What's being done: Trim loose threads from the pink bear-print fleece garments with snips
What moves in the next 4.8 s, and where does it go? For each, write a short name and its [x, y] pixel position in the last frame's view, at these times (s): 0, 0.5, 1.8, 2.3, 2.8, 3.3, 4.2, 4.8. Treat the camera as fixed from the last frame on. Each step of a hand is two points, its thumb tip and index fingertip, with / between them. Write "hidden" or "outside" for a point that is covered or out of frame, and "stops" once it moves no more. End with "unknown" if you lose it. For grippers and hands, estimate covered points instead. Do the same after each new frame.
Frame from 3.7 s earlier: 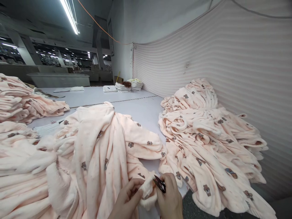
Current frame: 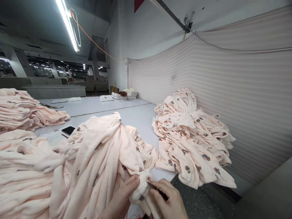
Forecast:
black thread snips: [159, 191] [159, 189] [162, 204] [162, 205] [160, 203] [164, 186] [157, 192] [163, 174]
pink bear-print fleece garment: [135, 164] [135, 167] [139, 173] [136, 173] [136, 174] [138, 176] [139, 168] [136, 155]
left hand: [141, 179]/[146, 182] [142, 181]/[144, 187] [141, 186]/[144, 184] [137, 200]/[141, 196] [135, 205]/[144, 194] [145, 199]/[145, 204] [141, 185]/[147, 181] [128, 166]/[132, 161]
right hand: [152, 190]/[147, 184] [153, 187]/[149, 186] [158, 203]/[154, 186] [156, 207]/[154, 195] [155, 203]/[151, 194] [160, 188]/[160, 186] [152, 193]/[149, 185] [157, 174]/[156, 172]

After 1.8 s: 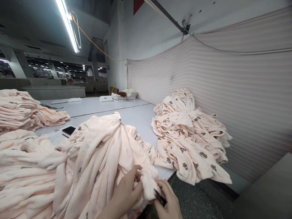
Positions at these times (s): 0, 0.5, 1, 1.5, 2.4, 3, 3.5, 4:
black thread snips: [160, 198] [160, 199] [157, 197] [161, 181] [155, 187] [161, 171] [145, 166] [161, 177]
pink bear-print fleece garment: [138, 167] [135, 167] [134, 168] [137, 170] [138, 163] [135, 150] [133, 153] [133, 153]
pink bear-print fleece garment: hidden hidden hidden hidden hidden hidden [141, 160] [147, 167]
left hand: [140, 182]/[142, 180] [136, 195]/[140, 191] [134, 199]/[142, 189] [144, 193]/[144, 198] [140, 180]/[145, 178] [128, 164]/[131, 159] unknown
right hand: [156, 197]/[153, 182] [154, 201]/[153, 190] [153, 197]/[149, 189] [158, 184]/[158, 182] [151, 188]/[147, 181] [156, 171]/[155, 169] [148, 170]/[143, 162] [156, 174]/[154, 174]

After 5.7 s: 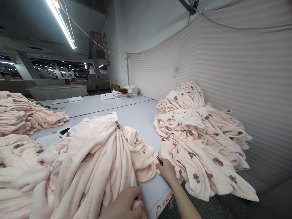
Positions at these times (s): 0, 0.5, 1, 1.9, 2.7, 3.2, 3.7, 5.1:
black thread snips: [160, 161] [168, 188] [169, 189] [160, 194] [159, 209] [173, 196] [180, 181] [115, 176]
pink bear-print fleece garment: [146, 161] [151, 173] [149, 176] [143, 180] [145, 183] [133, 174] [155, 183] hidden
left hand: [138, 209]/[141, 211] [153, 199]/[152, 195] [146, 191]/[148, 185] [139, 189]/[146, 189] [134, 213]/[137, 211] [120, 171]/[122, 171] outside/[156, 193] [42, 193]/[59, 182]
right hand: [159, 164]/[159, 163] [159, 186]/[158, 189] [160, 183]/[159, 189] [155, 193]/[152, 186] [155, 213]/[150, 203] [168, 195]/[165, 191] [176, 179]/[171, 175] [115, 175]/[113, 165]

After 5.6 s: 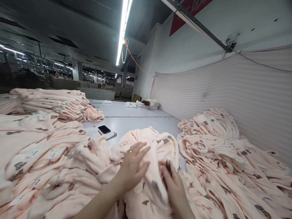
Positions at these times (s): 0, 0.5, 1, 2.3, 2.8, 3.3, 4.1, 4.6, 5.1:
black thread snips: [169, 168] [190, 167] [193, 177] [190, 183] [164, 155] [187, 181] [180, 163] [178, 165] [169, 183]
pink bear-print fleece garment: [151, 182] [161, 175] [156, 171] [154, 175] [135, 179] hidden hidden hidden hidden
pink bear-print fleece garment: hidden [148, 140] [148, 140] [148, 140] [153, 146] [153, 156] [164, 162] [154, 171] [147, 173]
left hand: [145, 165]/[149, 153] [160, 170]/[165, 158] [166, 163]/[175, 158] [176, 179]/[178, 186] [150, 180]/[148, 184] [147, 158]/[148, 151] [160, 146]/[165, 144] [160, 175]/[160, 180] [159, 179]/[161, 179]
right hand: [166, 165]/[162, 162] [185, 161]/[184, 153] [190, 176]/[187, 168] [185, 177]/[180, 173] [164, 153]/[163, 154] [177, 170]/[178, 175] [175, 157]/[175, 152] [173, 164]/[171, 159] [168, 185]/[165, 176]

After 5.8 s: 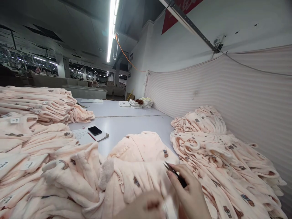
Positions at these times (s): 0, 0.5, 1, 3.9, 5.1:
black thread snips: [176, 174] [157, 159] hidden [191, 201] [189, 181]
pink bear-print fleece garment: [141, 147] [147, 159] [162, 164] hidden hidden
pink bear-print fleece garment: hidden hidden hidden [173, 176] [175, 187]
right hand: [169, 171]/[165, 167] [156, 157]/[155, 157] unknown

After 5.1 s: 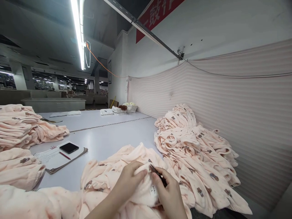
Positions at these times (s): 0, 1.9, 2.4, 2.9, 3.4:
black thread snips: [159, 176] [136, 199] [134, 197] [137, 196] [168, 163]
pink bear-print fleece garment: [144, 186] outside outside [105, 218] hidden
pink bear-print fleece garment: hidden [136, 170] [136, 170] [136, 170] [146, 171]
right hand: [155, 174]/[152, 169] [137, 202]/[134, 197] [135, 196]/[132, 195] [132, 196]/[131, 194] [160, 162]/[162, 159]

